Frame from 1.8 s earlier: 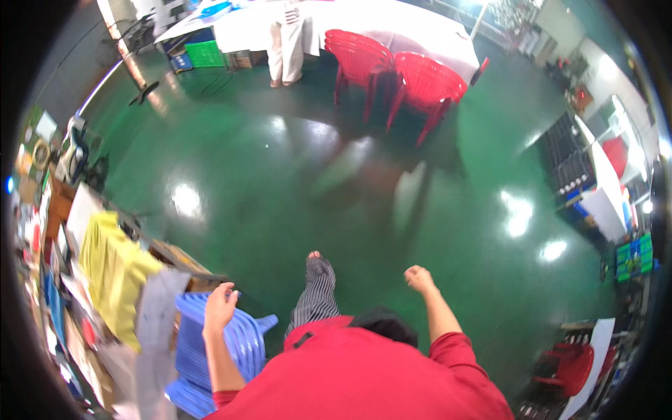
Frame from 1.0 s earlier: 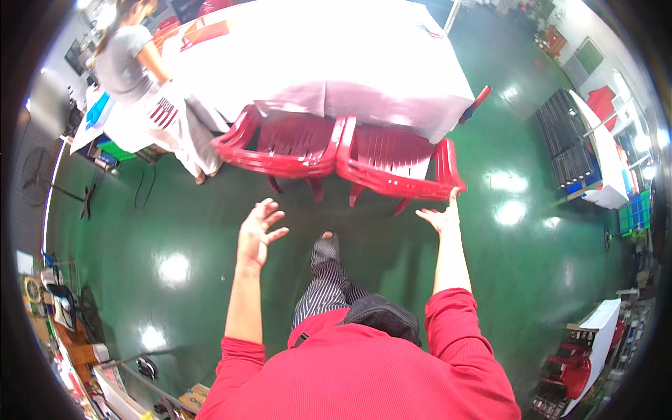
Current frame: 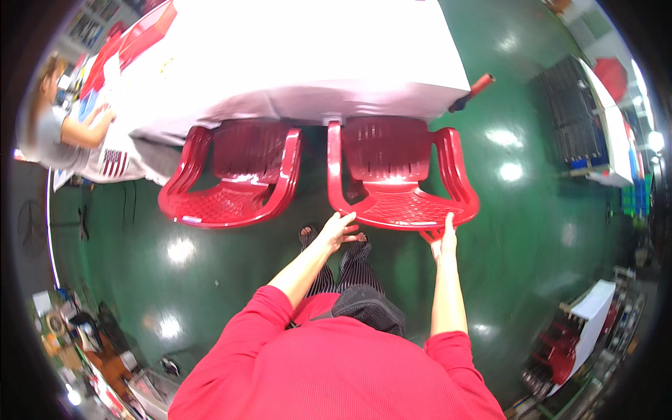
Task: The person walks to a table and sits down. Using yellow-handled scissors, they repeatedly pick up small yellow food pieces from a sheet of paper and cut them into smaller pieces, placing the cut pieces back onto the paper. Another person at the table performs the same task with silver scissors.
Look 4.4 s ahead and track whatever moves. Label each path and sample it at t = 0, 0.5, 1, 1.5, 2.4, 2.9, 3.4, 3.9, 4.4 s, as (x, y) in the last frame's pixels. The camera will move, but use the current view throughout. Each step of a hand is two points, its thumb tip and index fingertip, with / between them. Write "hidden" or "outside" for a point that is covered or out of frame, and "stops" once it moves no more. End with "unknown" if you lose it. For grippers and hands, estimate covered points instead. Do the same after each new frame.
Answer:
red plastic armchair stack: (239, 176) (239, 176) (254, 177) (257, 183) (219, 177) hidden hidden hidden hidden
yellow-handled scissors: hidden (166, 69) (166, 69) (166, 69) (166, 69) (166, 69) (166, 69) (167, 67) (184, 68)
left hand: (352, 213)/(348, 209) (169, 206)/(157, 216) (211, 214)/(203, 207) (219, 219)/(218, 217) (113, 185)/(118, 180) (122, 115)/(128, 108) (153, 71)/(157, 69) (158, 69)/(160, 66) (140, 79)/(138, 77)
right hand: (448, 216)/(443, 213) (283, 214)/(293, 230) (286, 209)/(286, 211) (306, 206)/(306, 208) (222, 147)/(227, 139) (178, 79)/(178, 68) (189, 86)/(189, 70) (183, 77)/(181, 64) (191, 76)/(189, 61)

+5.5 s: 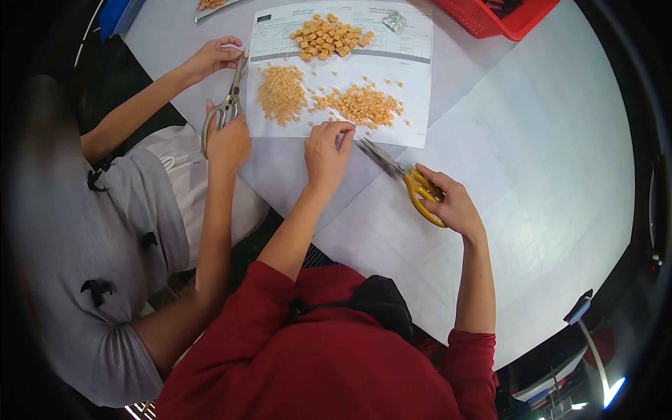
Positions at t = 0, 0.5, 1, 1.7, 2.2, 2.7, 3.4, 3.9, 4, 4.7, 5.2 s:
yellow-handled scissors: (411, 177) (416, 140) (409, 135) (433, 168) (404, 176) (389, 180) (389, 180) (386, 181) (386, 181) (381, 179) (380, 179)
small yellow food piece: (354, 129) (361, 109) (352, 106) hidden hidden hidden hidden hidden hidden hidden hidden
small yellow food piece: hidden hidden hidden hidden (377, 104) (368, 118) (365, 120) (366, 120) (364, 117) (360, 124) (360, 123)
left hand: (350, 130)/(350, 126) (354, 112)/(354, 109) (345, 112)/(345, 109) (376, 38)/(369, 32) (367, 105)/(372, 97) (358, 122)/(362, 114) (349, 113)/(360, 117) (361, 125)/(361, 117) (359, 123)/(359, 115) (352, 125)/(355, 120) (352, 123)/(355, 119)
right hand: (424, 202)/(420, 166) (435, 167)/(426, 133) (430, 164)/(417, 131) (430, 203)/(429, 159) (378, 188)/(404, 170) (364, 195)/(396, 176) (365, 194)/(399, 176) (362, 195)/(389, 182) (362, 196)/(388, 181) (358, 194)/(387, 179) (357, 193)/(387, 180)

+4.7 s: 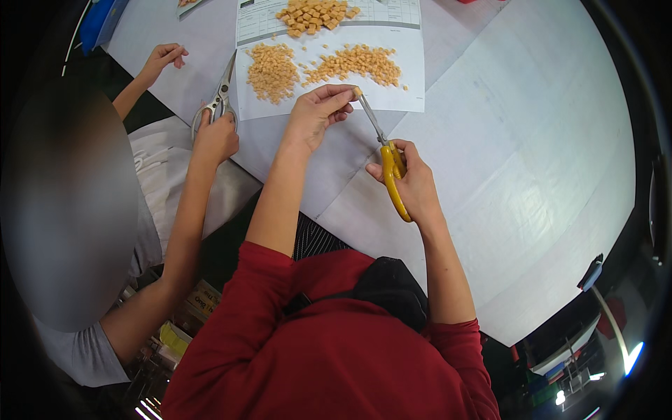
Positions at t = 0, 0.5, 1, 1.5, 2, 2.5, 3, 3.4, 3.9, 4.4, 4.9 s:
left hand: (348, 94)/(351, 90) (349, 93)/(351, 89) (359, 95)/(357, 91) (353, 89)/(355, 86) (352, 91)/(353, 89) (354, 91)/(354, 89) (360, 97)/(361, 92) (356, 94)/(359, 84) (353, 86)/(349, 73) (349, 83)/(343, 74) (347, 81)/(343, 77)
right hand: (364, 167)/(392, 150) (363, 166)/(392, 151) (366, 157)/(390, 149) (366, 159)/(394, 149) (363, 161)/(390, 150) (362, 161)/(389, 149) (362, 159)/(390, 153) (367, 161)/(392, 149) (364, 154)/(388, 145) stops

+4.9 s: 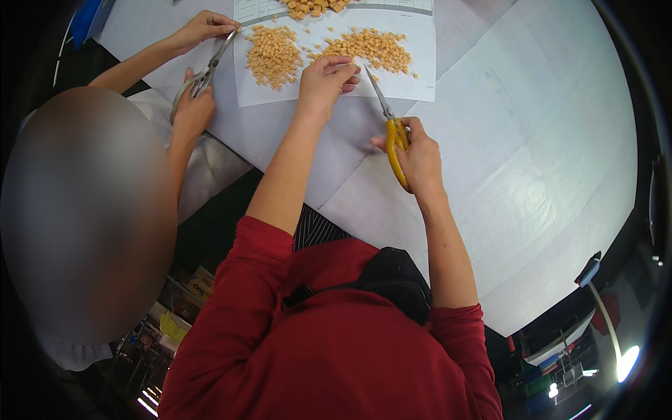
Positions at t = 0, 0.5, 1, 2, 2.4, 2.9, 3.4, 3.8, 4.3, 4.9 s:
yellow-handled scissors: (392, 124) (419, 127) (401, 131) (400, 129) (397, 129) (397, 129) (396, 128) (393, 125) (390, 123) (419, 131)
small yellow food piece: (375, 79) (373, 78) (376, 67) (374, 66) (373, 68) (372, 67) (368, 68) (362, 67) (361, 66) hidden
left hand: (354, 66)/(349, 62) (366, 80)/(368, 72) (372, 73)/(368, 70) (370, 73)/(365, 70) (369, 73)/(364, 70) (367, 72)/(364, 69) (360, 68)/(362, 71) (356, 68)/(357, 68) (356, 67)/(357, 69) (378, 67)/(370, 61)
right hand: (373, 139)/(403, 128) (396, 135)/(423, 130) (379, 145)/(407, 133) (377, 144)/(406, 135) (376, 142)/(404, 131) (375, 143)/(402, 132) (373, 143)/(401, 131) (372, 141)/(401, 126) (368, 140)/(399, 128) (395, 138)/(422, 137)

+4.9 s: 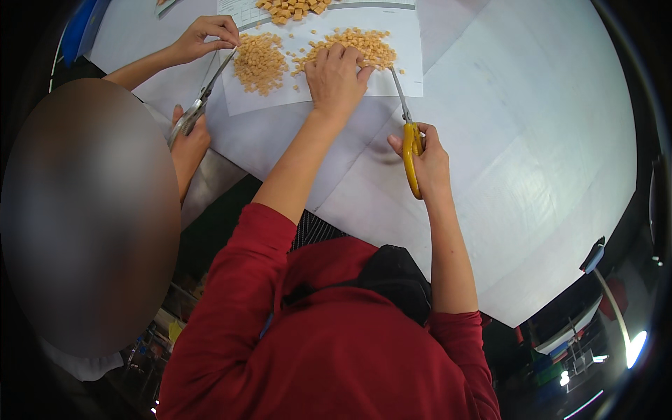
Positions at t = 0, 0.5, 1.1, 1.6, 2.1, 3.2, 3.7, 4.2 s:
yellow-handled scissors: (410, 128) (395, 128) (389, 130) (387, 131) (385, 129) (384, 128) (387, 125) (381, 128)
small yellow food piece: hidden (360, 62) (356, 67) (356, 72) (357, 73) (357, 72) (356, 66) (346, 70)
left hand: (364, 65)/(356, 60) (352, 62)/(355, 62) (350, 70)/(353, 61) (349, 74)/(348, 61) (350, 74)/(351, 69) (351, 73)/(349, 71) (347, 68)/(350, 66) (339, 70)/(341, 68)
right hand: (385, 137)/(414, 133) (373, 144)/(400, 130) (367, 148)/(395, 133) (366, 149)/(394, 132) (365, 146)/(394, 131) (364, 145)/(393, 131) (365, 143)/(395, 128) (359, 146)/(391, 128)

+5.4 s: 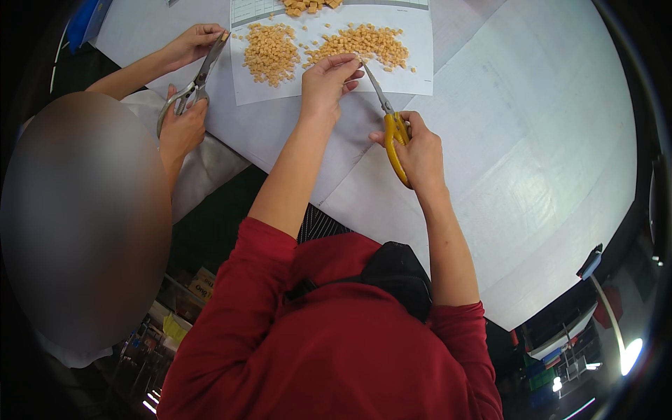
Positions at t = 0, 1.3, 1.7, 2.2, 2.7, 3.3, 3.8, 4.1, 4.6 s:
yellow-handled scissors: (392, 118) (397, 119) (393, 118) (408, 122) (421, 154) (414, 158) (402, 146) (418, 136) (412, 111)
left hand: (353, 60)/(353, 57) (361, 57)/(361, 51) (357, 60)/(355, 50) (329, 60)/(320, 41) (292, 214)/(299, 216) (297, 215)/(298, 217) (287, 206)/(289, 207) (331, 132)/(319, 131) (321, 17)/(316, 13)
right hand: (371, 133)/(402, 120) (375, 137)/(405, 121) (372, 136)/(403, 122) (384, 131)/(415, 124) (396, 163)/(424, 151) (388, 167)/(418, 156) (377, 157)/(406, 143) (397, 145)/(422, 137) (392, 123)/(418, 111)

